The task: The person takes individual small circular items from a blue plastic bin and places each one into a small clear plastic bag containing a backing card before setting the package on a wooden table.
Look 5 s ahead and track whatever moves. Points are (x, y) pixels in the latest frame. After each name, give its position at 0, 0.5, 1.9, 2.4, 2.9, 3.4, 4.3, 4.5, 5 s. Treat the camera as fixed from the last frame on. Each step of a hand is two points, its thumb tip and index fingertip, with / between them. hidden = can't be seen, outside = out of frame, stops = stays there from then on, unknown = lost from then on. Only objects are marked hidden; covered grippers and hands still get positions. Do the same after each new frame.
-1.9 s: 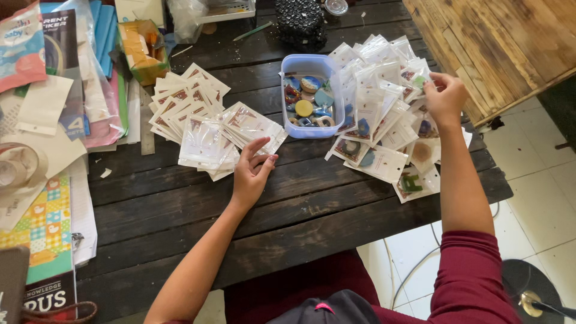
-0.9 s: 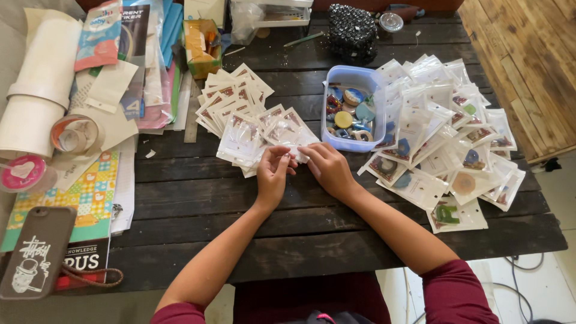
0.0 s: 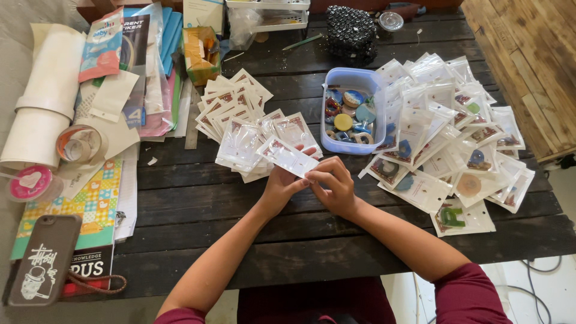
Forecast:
clear plastic bag with backing card: (288, 157) (287, 157) (290, 166) (289, 166) (273, 155) (275, 156) (281, 161) (284, 162) (290, 168)
yellow round disc: (343, 121) (343, 121) (343, 121) (343, 121) (343, 121) (341, 112) (312, 162) (307, 164) (290, 166)
left hand: (313, 180)/(301, 144) (310, 178)/(300, 144) (311, 189)/(308, 157) (308, 183)/(306, 152) (289, 168)/(283, 141) (290, 173)/(287, 143) (304, 179)/(295, 144) (302, 183)/(297, 148) (312, 192)/(305, 147)
right hand: (310, 174)/(307, 175) (308, 173)/(306, 173) (292, 188)/(294, 157) (291, 190)/(291, 161) (327, 128)/(324, 125) (333, 118)/(338, 94) (312, 172)/(323, 160) (315, 169)/(321, 162) (320, 182)/(302, 164)

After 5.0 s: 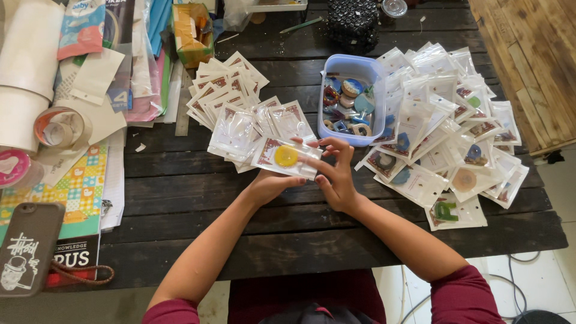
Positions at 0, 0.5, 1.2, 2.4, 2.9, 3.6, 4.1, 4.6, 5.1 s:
clear plastic bag with backing card: (286, 158) (292, 163) (317, 152) (313, 173) (313, 173) (312, 148) (340, 117) (512, 99) hidden
yellow round disc: (286, 157) (278, 157) (302, 162) (313, 187) (312, 187) (315, 164) (345, 132) (501, 111) hidden
left hand: (309, 184)/(303, 137) (311, 189)/(307, 148) (282, 156)/(296, 148) (296, 154)/(299, 172) (294, 153)/(300, 169) (309, 168)/(289, 137) (296, 154)/(283, 131) (294, 154)/(286, 135) (294, 156)/(288, 138)
right hand: (317, 175)/(300, 155) (305, 188)/(292, 155) (333, 149)/(351, 131) (329, 145)/(324, 159) (329, 147)/(323, 161) (318, 153)/(328, 133) (341, 139)/(358, 120) (500, 112)/(534, 105) (482, 110)/(483, 112)

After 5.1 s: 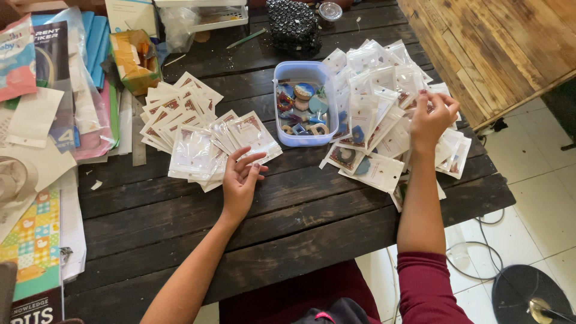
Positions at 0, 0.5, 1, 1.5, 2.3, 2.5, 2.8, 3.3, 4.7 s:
clear plastic bag with backing card: (255, 137) (255, 137) (245, 137) (248, 140) (233, 158) (232, 158) (231, 159) (230, 154) (240, 160)
left hand: (257, 164)/(248, 148) (248, 162)/(247, 152) (238, 162)/(235, 156) (256, 165)/(254, 158) (253, 167)/(245, 144) (251, 166)/(243, 144) (251, 166)/(243, 145) (246, 165)/(243, 147) (262, 173)/(253, 147)
right hand: (420, 94)/(422, 96) (388, 94)/(387, 77) (259, 160)/(243, 147) (267, 154)/(264, 155) (263, 167)/(259, 167) (262, 168)/(258, 166) (262, 168)/(260, 169) (257, 171)/(252, 166) (263, 165)/(272, 166)

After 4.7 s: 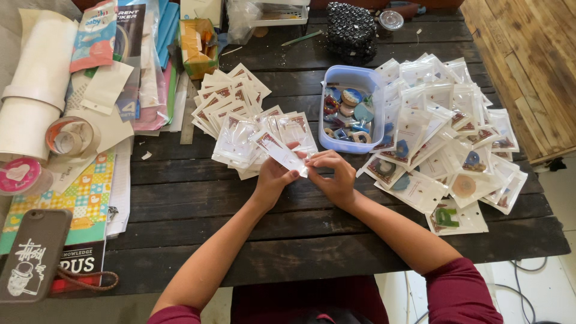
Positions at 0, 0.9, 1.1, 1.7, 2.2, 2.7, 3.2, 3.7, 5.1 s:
clear plastic bag with backing card: (283, 154) (277, 155) (276, 154) (284, 166) (291, 160) (292, 155) (291, 166) (288, 164) (273, 150)
left hand: (300, 171)/(294, 144) (290, 170)/(289, 138) (287, 168)/(288, 138) (309, 183)/(305, 152) (314, 183)/(308, 159) (305, 180)/(301, 158) (286, 166)/(289, 141) (285, 164)/(283, 141) (285, 167)/(282, 142)
right hand: (304, 163)/(314, 165) (307, 182)/(298, 156) (304, 184)/(296, 158) (294, 196)/(286, 169) (296, 206)/(294, 155) (290, 203)/(288, 154) (294, 205)/(287, 162) (291, 198)/(284, 162) (321, 182)/(313, 169)

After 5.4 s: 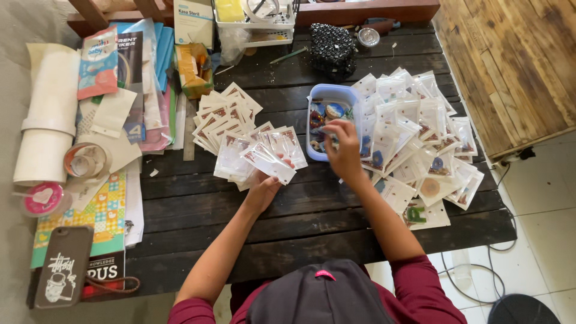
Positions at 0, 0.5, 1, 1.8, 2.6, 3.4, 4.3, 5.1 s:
clear plastic bag with backing card: (268, 163) (273, 165) (278, 147) (281, 155) (287, 157) (301, 153) (301, 178) (323, 170)
dark red resin letter: (316, 119) (317, 113) (314, 160) (301, 157) (286, 154) (290, 155) (301, 186) (321, 180)
left hand: (279, 178)/(279, 154) (280, 180)/(283, 154) (285, 159)/(288, 136) (297, 175)/(292, 143) (299, 177)/(297, 143) (289, 173)/(289, 140) (293, 159)/(289, 176) (283, 156)/(296, 165)
right hand: (328, 136)/(323, 128) (316, 123)/(323, 113) (306, 167)/(318, 147) (305, 164)/(312, 155) (306, 176)/(295, 156) (324, 162)/(322, 156) (308, 162)/(311, 171) (323, 177)/(341, 161)

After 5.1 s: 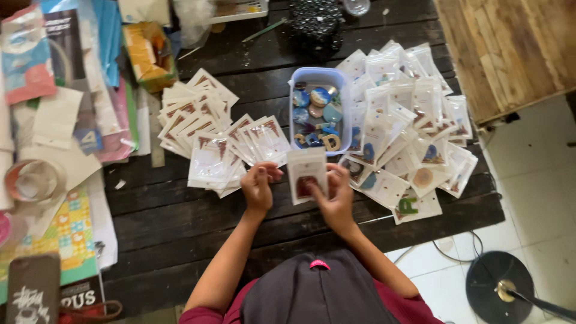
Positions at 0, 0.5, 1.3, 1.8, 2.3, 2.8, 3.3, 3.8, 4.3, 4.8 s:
clear plastic bag with backing card: (308, 176) (433, 119) (416, 104) stops
dark red resin letter: (307, 186) (428, 129) (414, 113) stops
clear plastic bag with backing card: (272, 140) (272, 140) (272, 140) (272, 140) (272, 140) (271, 141) (270, 148) (266, 158) (271, 159) (273, 157)
left hand: (262, 165)/(277, 171) (258, 162)/(275, 166) (257, 165)/(270, 169) (257, 167)/(271, 171) (257, 167)/(270, 171) (251, 166)/(258, 163) (271, 170)/(270, 155) (267, 179)/(273, 149) (266, 187)/(275, 150) (268, 191)/(272, 150)
right hand: (309, 185)/(328, 166) (434, 123)/(456, 115) (530, 304)/(535, 294) unknown

